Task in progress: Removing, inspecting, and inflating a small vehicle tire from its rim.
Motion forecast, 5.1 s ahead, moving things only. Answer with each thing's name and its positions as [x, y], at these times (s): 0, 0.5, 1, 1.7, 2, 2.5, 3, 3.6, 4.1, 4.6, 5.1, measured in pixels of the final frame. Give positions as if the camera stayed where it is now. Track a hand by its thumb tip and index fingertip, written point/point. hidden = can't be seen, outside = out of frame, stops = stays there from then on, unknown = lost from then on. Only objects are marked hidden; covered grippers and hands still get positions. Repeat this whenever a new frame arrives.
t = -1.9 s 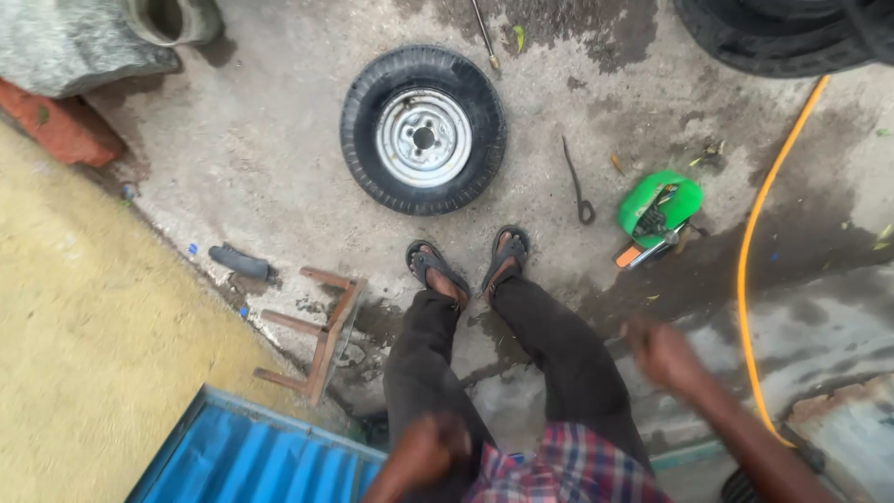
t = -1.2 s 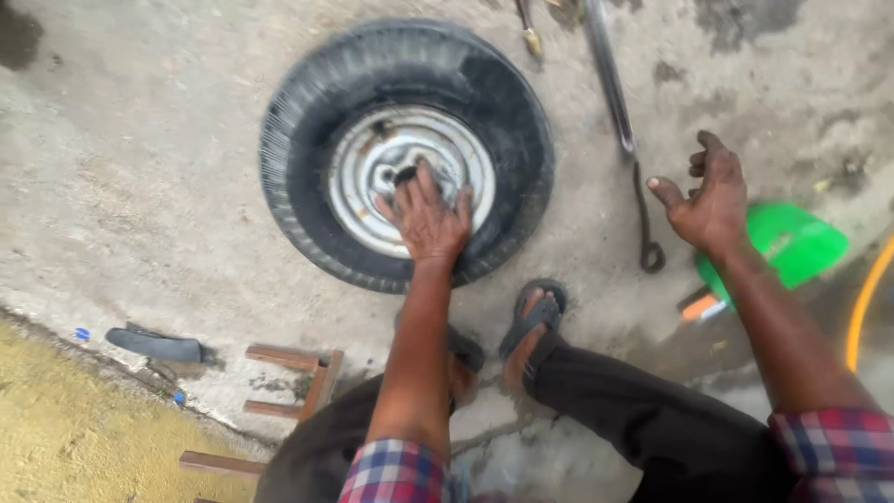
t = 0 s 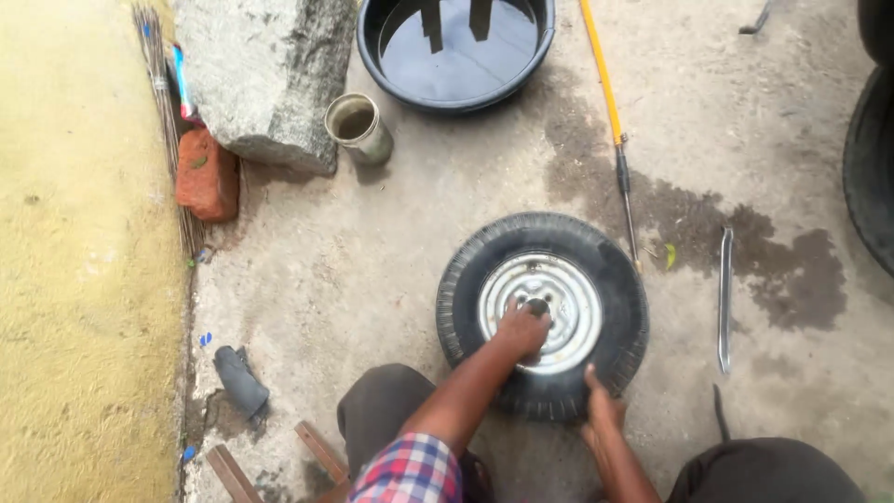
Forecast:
small black tire on silver rim: [541, 314] [546, 328] [528, 281] [531, 270] [531, 273] [536, 270] [518, 285] [494, 278] [512, 276] [508, 276] [523, 276]
small yellow-handled valve tool: [807, 461] [807, 461] [807, 461] [807, 461] [807, 461] [807, 461] [807, 461] [807, 461] [812, 472] [829, 473] [848, 474]
left hand: [534, 337]/[540, 324] [576, 336]/[562, 323] [546, 258]/[546, 266] [479, 288]/[414, 274] [483, 289]/[415, 274] [491, 294]/[419, 278] [472, 302]/[410, 273] [459, 299]/[402, 269] [513, 341]/[498, 335] [506, 332]/[494, 328] [514, 333]/[502, 327]
right hand: [583, 366]/[593, 389] [651, 341]/[702, 338] [582, 348]/[623, 348] [572, 329]/[635, 317] [535, 322]/[546, 319] [528, 321]/[538, 330] [517, 340]/[519, 338] [828, 465]/[828, 456] [797, 484]/[801, 469] [783, 490]/[787, 492] [806, 457]/[806, 460]

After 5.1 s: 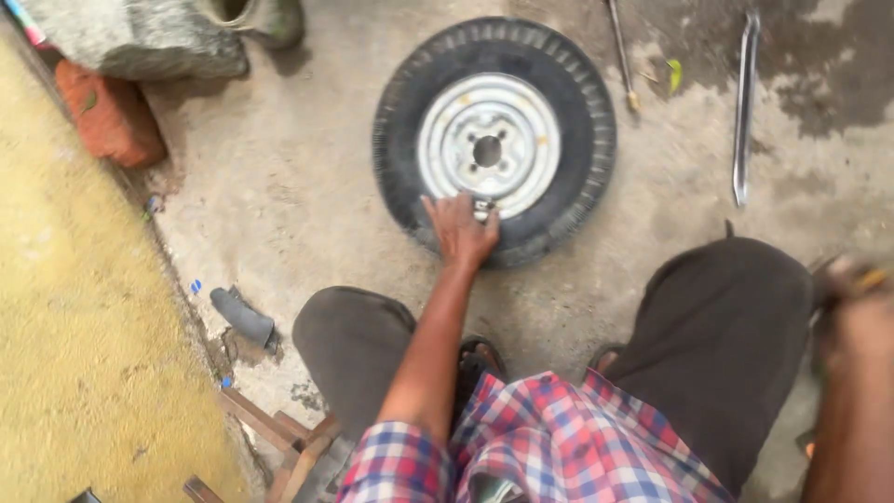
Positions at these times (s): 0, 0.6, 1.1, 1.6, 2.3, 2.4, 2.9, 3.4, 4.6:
small yellow-handled valve tool: [870, 279] [497, 189] [488, 193] [501, 169] [473, 176] [473, 177] [471, 180] hidden hidden
left hand: [489, 209]/[475, 205] [489, 206]/[462, 191] [489, 208]/[470, 193] [484, 203]/[479, 206] [484, 196]/[480, 202] stops
right hand: [823, 270]/[823, 272] [504, 197]/[499, 194] [492, 192]/[486, 192] [514, 170]/[514, 153] [483, 182]/[473, 165] [484, 184]/[472, 165] [481, 186]/[469, 165] [467, 183]/[453, 161] [479, 188]/[459, 164]

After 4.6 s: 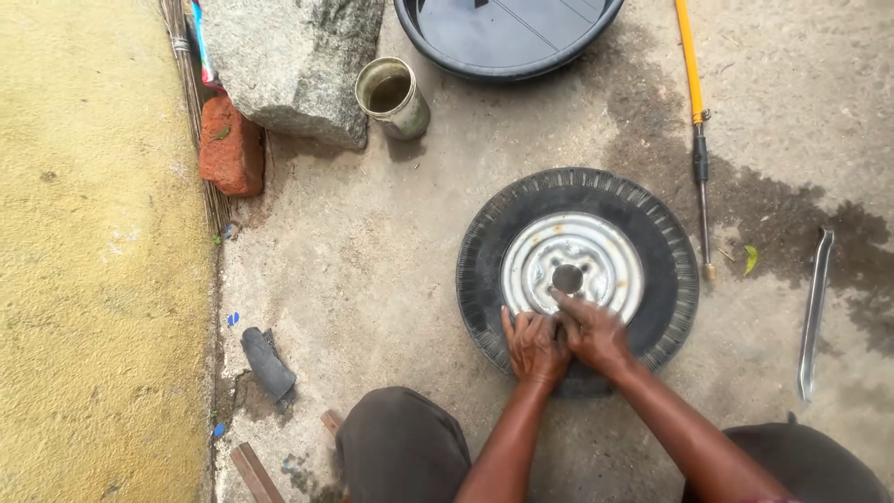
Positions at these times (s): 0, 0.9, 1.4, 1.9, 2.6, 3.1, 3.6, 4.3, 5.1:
right hand: [565, 315]/[551, 288] [560, 317]/[555, 290] [559, 319]/[552, 290] [563, 319]/[551, 304] [561, 319]/[554, 308] [552, 321]/[556, 290] [554, 319]/[560, 318] [556, 314]/[564, 316] [788, 390]/[806, 397]

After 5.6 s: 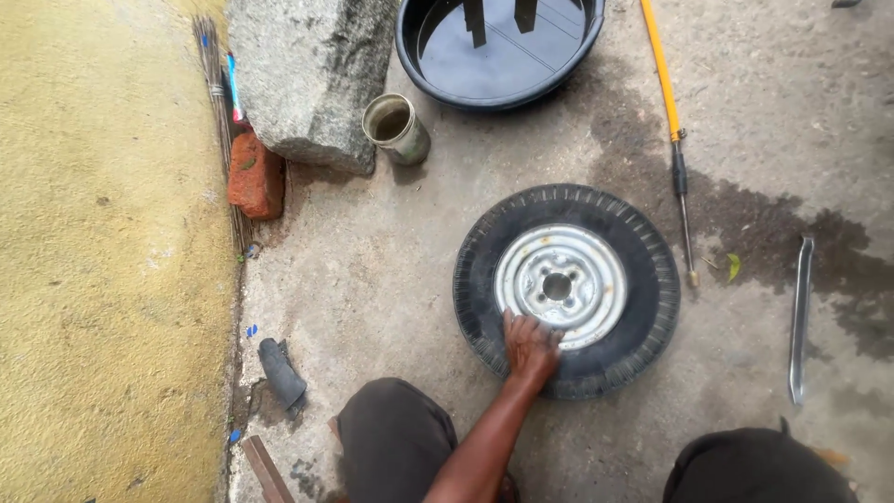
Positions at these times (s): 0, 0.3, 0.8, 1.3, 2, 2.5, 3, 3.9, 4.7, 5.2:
orange air hose with metal inflator wand: [679, 170] [679, 170] [686, 179] [705, 163] [615, 277] [641, 295] [682, 271] [616, 214] [638, 233] [638, 232]
left hand: [560, 334]/[551, 334] [559, 335]/[548, 334] [561, 335]/[553, 336] [559, 334]/[550, 336] [557, 336]/[548, 337] [558, 339]/[548, 338] [565, 362]/[549, 327] [565, 361]/[555, 329] [582, 365]/[560, 337] [582, 363]/[559, 335]
right hand: [853, 473]/[836, 472] [808, 381]/[789, 374] [679, 222]/[702, 211] [697, 186]/[722, 175] [597, 288]/[616, 276] [635, 315]/[629, 295] [661, 249]/[666, 264] [584, 208]/[598, 218] [599, 231]/[617, 229] [601, 232]/[620, 228]

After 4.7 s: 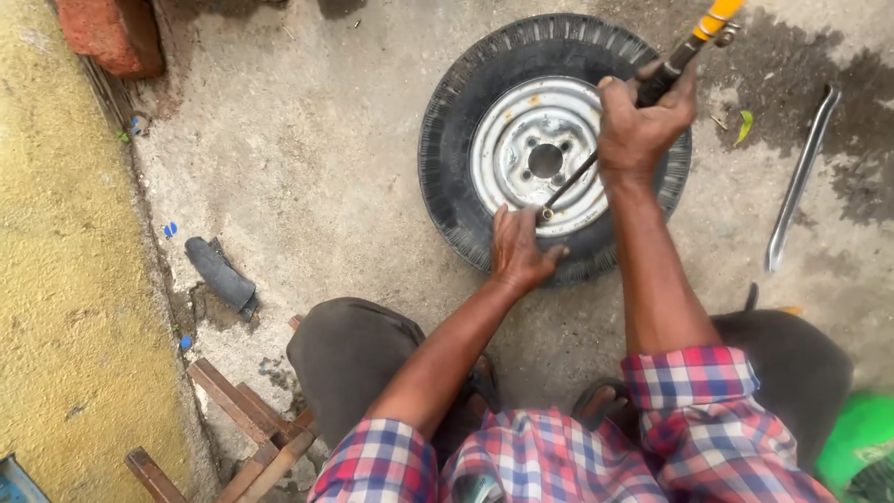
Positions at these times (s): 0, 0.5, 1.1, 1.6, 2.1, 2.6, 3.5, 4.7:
orange air hose with metal inflator wand: [661, 80] [662, 78] [664, 83] [670, 87] [672, 87] [671, 93] [675, 93] [669, 89]
right hand: [615, 78]/[643, 74] [617, 79]/[648, 72] [623, 82]/[650, 79] [632, 86]/[661, 77] [630, 84]/[660, 78] [631, 88]/[660, 80] [636, 89]/[668, 83] [628, 83]/[659, 80]

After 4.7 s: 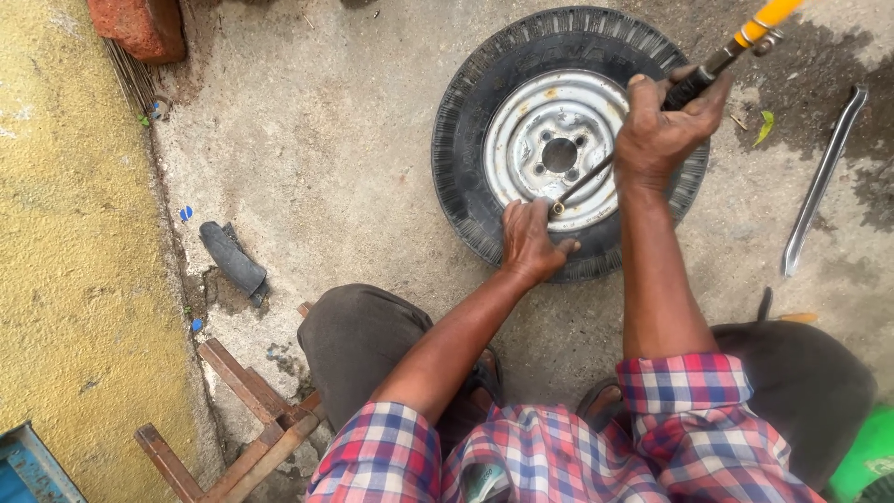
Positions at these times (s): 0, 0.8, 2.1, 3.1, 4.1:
orange air hose with metal inflator wand: [687, 88] [680, 89] [629, 190] [776, 200] [560, 241]
left hand: [579, 245]/[554, 214] [579, 245]/[554, 216] [558, 215]/[547, 213] [556, 222]/[545, 219] [559, 228]/[549, 211]
right hand: [645, 81]/[677, 78] [639, 81]/[676, 68] [637, 161]/[619, 161] [788, 238]/[727, 163] [553, 285]/[541, 244]

